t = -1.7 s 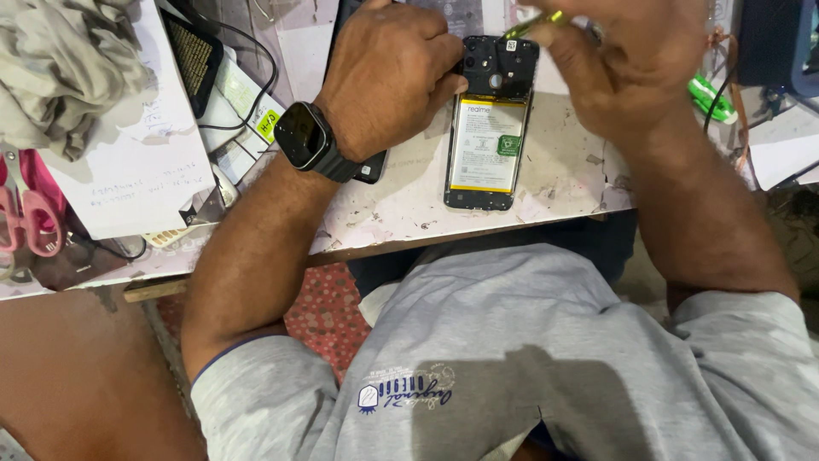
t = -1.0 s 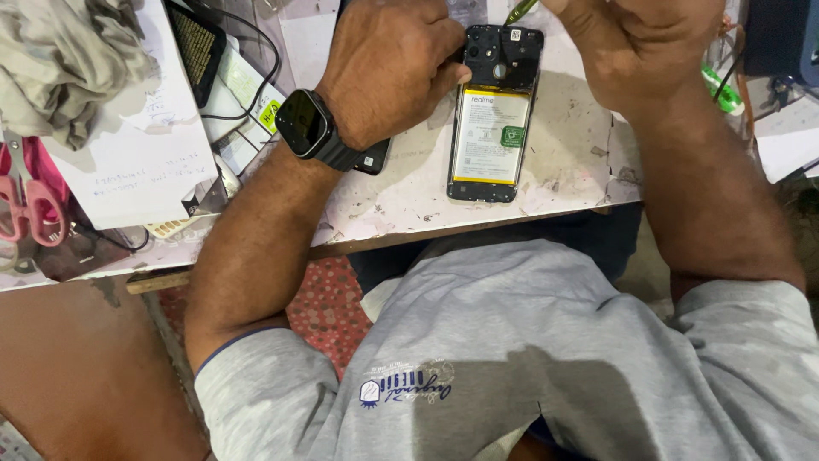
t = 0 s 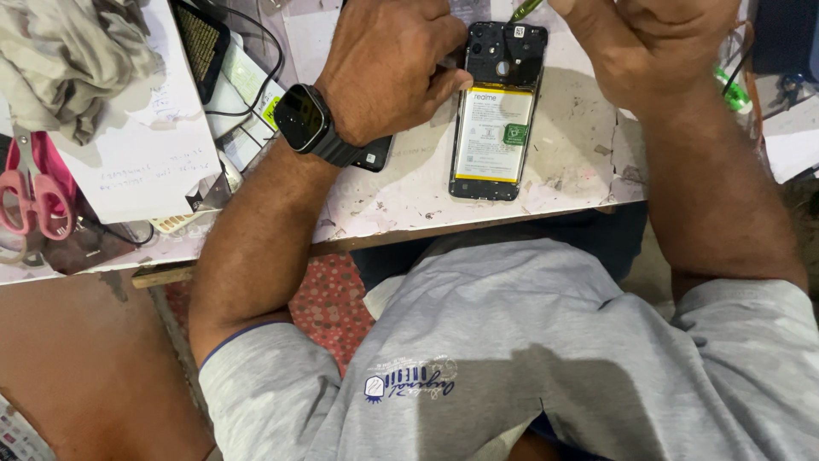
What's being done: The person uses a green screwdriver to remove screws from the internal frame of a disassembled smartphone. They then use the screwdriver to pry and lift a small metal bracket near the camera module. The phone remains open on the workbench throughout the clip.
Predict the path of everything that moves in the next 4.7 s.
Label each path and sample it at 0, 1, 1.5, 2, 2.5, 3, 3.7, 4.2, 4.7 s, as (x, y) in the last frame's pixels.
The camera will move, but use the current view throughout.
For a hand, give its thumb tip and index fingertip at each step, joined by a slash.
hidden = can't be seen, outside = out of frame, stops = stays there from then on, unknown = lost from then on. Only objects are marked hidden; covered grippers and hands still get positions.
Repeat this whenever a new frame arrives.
left hand: (462, 82)/(455, 47) (462, 81)/(453, 48) (464, 81)/(453, 49) (461, 82)/(451, 52) (462, 84)/(450, 52) (461, 82)/(452, 52) (465, 71)/(457, 39) (382, 88)/(376, 81) (439, 55)/(409, 41)
right hand: (562, 5)/(604, 46) (563, 2)/(588, 35) unknown

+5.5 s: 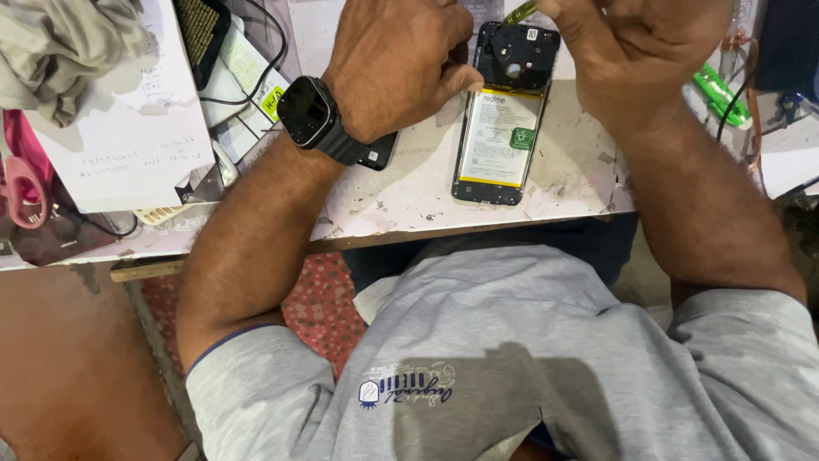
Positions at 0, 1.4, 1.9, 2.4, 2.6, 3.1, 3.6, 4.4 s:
green screwdriver: (523, 12) (505, 25) (504, 22) (510, 16) stops
right hand: (553, 1)/(606, 48) (532, 28)/(545, 24) (533, 7)/(539, 13) (540, 21)/(572, 45) (545, 18)/(572, 44) (539, 13)/(568, 42) (547, 18)/(585, 59) (540, 16)/(545, 8)

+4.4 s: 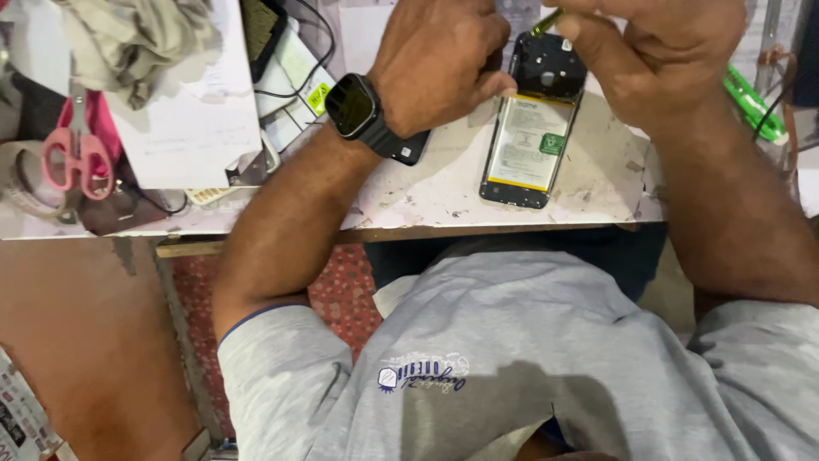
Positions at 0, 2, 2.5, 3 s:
green screwdriver: (548, 22) (554, 7) (557, 13) (560, 20)
left hand: (512, 89)/(487, 55) (495, 58)/(494, 34) (486, 63)/(476, 57) (435, 81)/(429, 60)
right hand: (575, 24)/(580, 16) (602, 6)/(612, 36) unknown

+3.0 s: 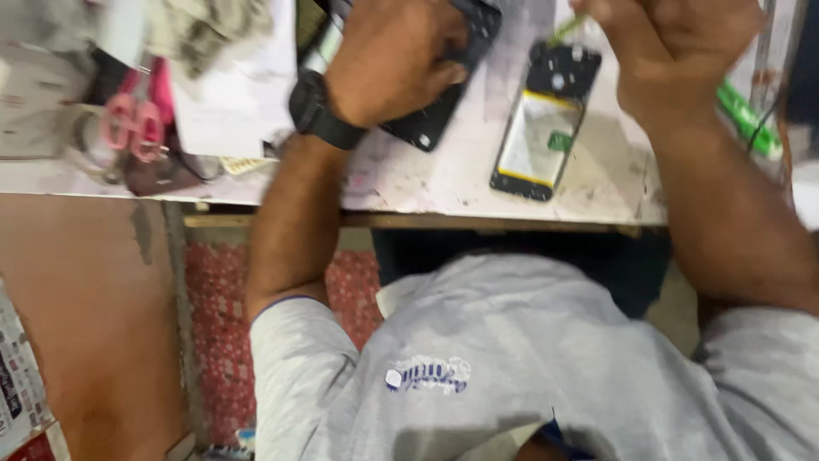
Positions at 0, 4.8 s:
green screwdriver: (569, 26) (545, 51)
left hand: (456, 71)/(453, 52) (519, 108)/(521, 54)
right hand: (614, 15)/(628, 20) (591, 50)/(592, 58)

